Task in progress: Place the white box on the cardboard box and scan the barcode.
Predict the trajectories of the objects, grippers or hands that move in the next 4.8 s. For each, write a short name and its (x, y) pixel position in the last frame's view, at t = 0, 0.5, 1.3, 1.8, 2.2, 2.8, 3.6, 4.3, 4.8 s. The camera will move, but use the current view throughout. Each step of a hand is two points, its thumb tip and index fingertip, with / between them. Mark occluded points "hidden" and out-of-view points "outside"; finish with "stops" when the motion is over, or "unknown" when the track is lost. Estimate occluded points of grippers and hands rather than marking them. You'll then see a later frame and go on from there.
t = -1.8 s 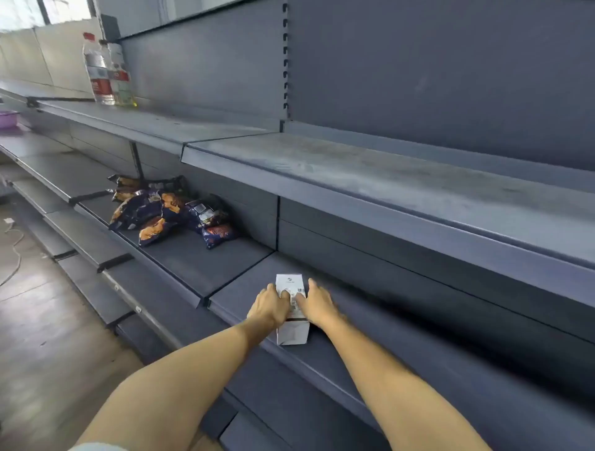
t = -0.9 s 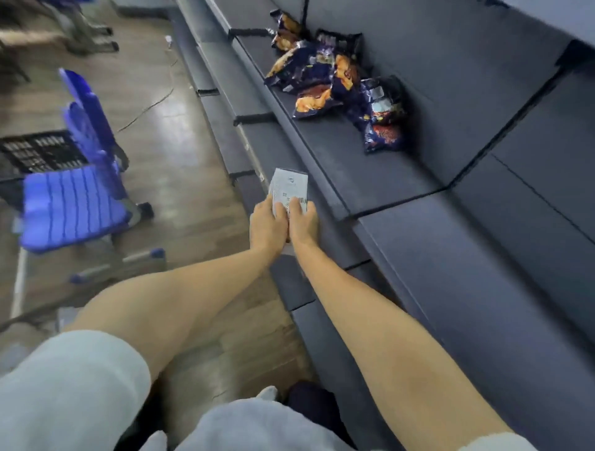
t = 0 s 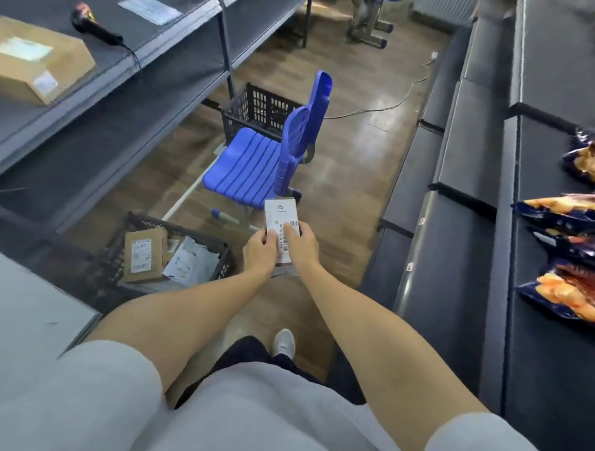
small white box: (282, 230) (259, 191) (185, 120) (168, 95) (156, 81) (147, 78) (114, 45) (22, 16) (24, 18)
left hand: (270, 231)/(278, 231) (248, 191)/(254, 189) (177, 123)/(185, 128) (161, 96)/(162, 96) (149, 82)/(150, 82) (139, 79)/(137, 79) (102, 42)/(100, 45) (12, 16)/(8, 16) (15, 19)/(11, 19)
right hand: (289, 224)/(289, 222) (263, 185)/(264, 186) (188, 112)/(191, 118) (171, 87)/(172, 92) (158, 73)/(159, 78) (147, 70)/(150, 75) (113, 35)/(116, 42) (15, 3)/(21, 15) (17, 7)/(19, 17)

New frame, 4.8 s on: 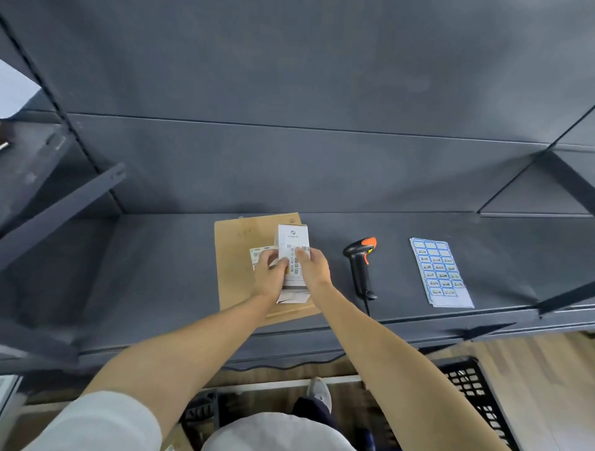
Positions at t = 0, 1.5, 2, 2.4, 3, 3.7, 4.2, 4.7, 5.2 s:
small white box: (294, 259) (303, 258) (318, 271) (331, 277) (333, 277) (329, 281) (324, 273) (292, 263) (327, 279)
black and orange barcode scanner: (360, 266) (360, 266) (360, 266) (364, 267) (386, 294) (368, 333) (383, 325) (325, 262) (358, 274)
left hand: (283, 260)/(282, 252) (295, 243)/(288, 237) (294, 262)/(288, 248) (307, 266)/(304, 257) (306, 270)/(304, 257) (308, 271)/(303, 259) (297, 266)/(294, 255) (259, 269)/(251, 254) (288, 274)/(292, 270)
right hand: (298, 250)/(292, 252) (304, 234)/(323, 224) (319, 249)/(337, 242) (349, 269)/(370, 262) (372, 293)/(374, 287) (355, 333)/(346, 323) (373, 313)/(359, 305) (310, 262)/(313, 251) (341, 275)/(357, 260)

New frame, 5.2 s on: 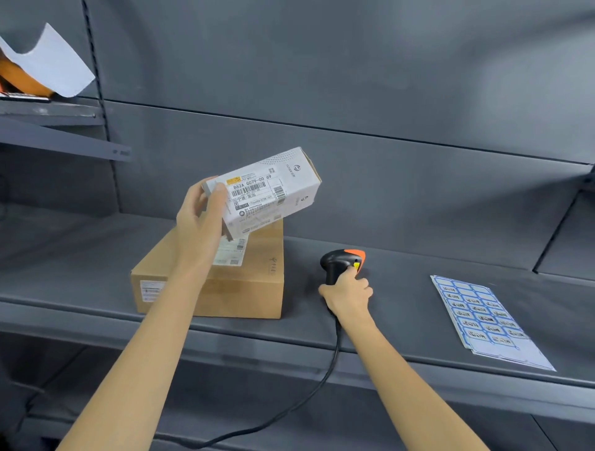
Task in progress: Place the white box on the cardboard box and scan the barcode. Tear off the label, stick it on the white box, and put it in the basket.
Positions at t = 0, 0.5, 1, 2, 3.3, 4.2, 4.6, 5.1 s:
small white box: (265, 192) (382, 245) (418, 299) stops
black and orange barcode scanner: (340, 272) (417, 291) stops
sheet of handwritten blue labels: (484, 319) (484, 319) (484, 319) (466, 237) (393, 249) (383, 246) (350, 228) (343, 228)
small blue-bordered sticker: hidden hidden hidden hidden hidden hidden (452, 257) (429, 284)
left hand: (219, 184)/(225, 181) (333, 225)/(339, 224) (380, 266)/(376, 274) (405, 222)/(393, 229) (418, 241)/(407, 234) (406, 241)/(406, 229) (373, 231)/(367, 210) (364, 229)/(358, 209)
right hand: (324, 287)/(349, 274) (431, 250)/(408, 243) (468, 283)/(454, 315) (498, 228)/(493, 224) (424, 242)/(425, 227) (437, 231)/(434, 235) (455, 254)/(453, 261) (428, 278)/(427, 293)

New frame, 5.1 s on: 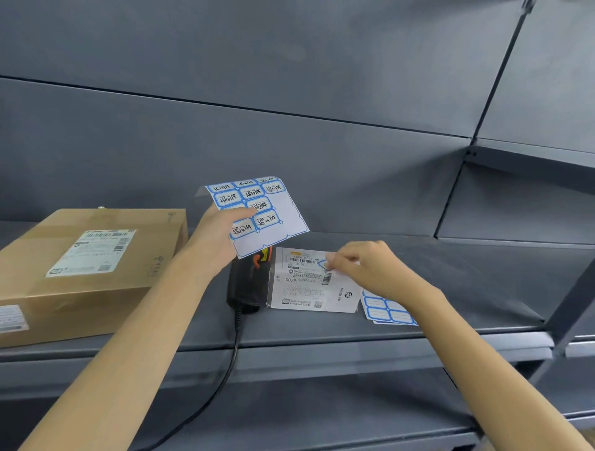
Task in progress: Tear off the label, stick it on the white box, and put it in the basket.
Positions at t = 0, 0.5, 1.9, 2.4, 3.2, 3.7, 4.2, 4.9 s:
small white box: (314, 281) (314, 281) (313, 281) (327, 277) outside outside outside outside
sheet of handwritten blue labels: (257, 214) (325, 215) (350, 260) stops
small blue-bordered sticker: (324, 264) (330, 264) (326, 263) (343, 262) outside outside outside outside
left hand: (258, 213)/(254, 192) (318, 214)/(314, 194) (303, 283)/(284, 235) (310, 280)/(294, 226) outside/(482, 445) outside outside outside/(435, 450)
right hand: (327, 258)/(328, 273) (343, 193)/(340, 193) (335, 270)/(319, 267) (353, 285)/(353, 240) outside outside outside outside

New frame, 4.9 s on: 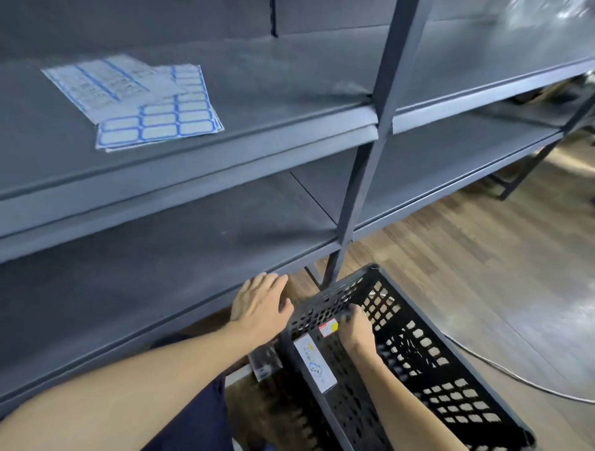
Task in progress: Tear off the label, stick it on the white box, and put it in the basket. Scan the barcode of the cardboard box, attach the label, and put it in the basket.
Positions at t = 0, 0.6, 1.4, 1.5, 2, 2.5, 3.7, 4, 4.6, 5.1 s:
left hand: (289, 294)/(286, 270) (209, 212)/(207, 166) unknown
right hand: (344, 315)/(346, 312) (283, 108)/(310, 84) outside outside outside outside outside outside outside outside

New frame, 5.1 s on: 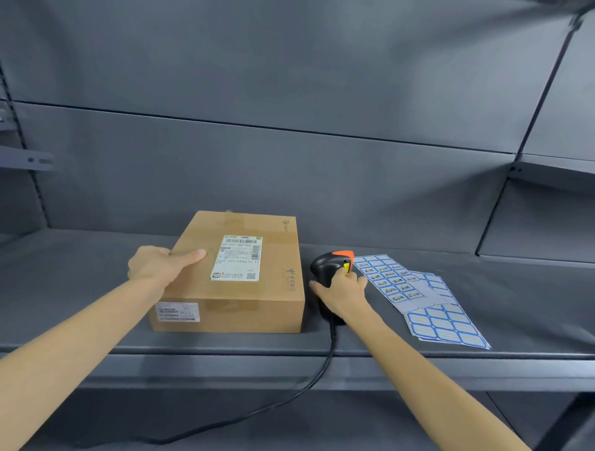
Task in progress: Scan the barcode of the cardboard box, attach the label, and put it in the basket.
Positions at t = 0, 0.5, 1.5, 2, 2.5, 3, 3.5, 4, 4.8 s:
brown cardboard box: (232, 271) (234, 283) (241, 288) stops
sheet of handwritten blue labels: (394, 282) (392, 281) (346, 216) (269, 230) (257, 219) (256, 219) (252, 225) (198, 201) (207, 205)
small blue-bordered sticker: hidden hidden hidden (276, 230) (273, 220) (273, 225) (263, 224) (268, 250) (260, 266)
left hand: (203, 247)/(184, 263) (213, 261)/(180, 270) (251, 190)/(238, 204) (270, 221)/(275, 216) (263, 214)/(266, 207) (264, 218)/(261, 211) (254, 218)/(250, 213) (196, 196)/(189, 190) (200, 200)/(195, 193)
right hand: (314, 278)/(341, 274) (405, 290)/(429, 292) (359, 210)/(354, 201) (275, 224)/(290, 206) (281, 212)/(280, 208) (274, 218)/(280, 218) (272, 218)/(275, 219) (278, 250)/(278, 251) (292, 260)/(255, 265)

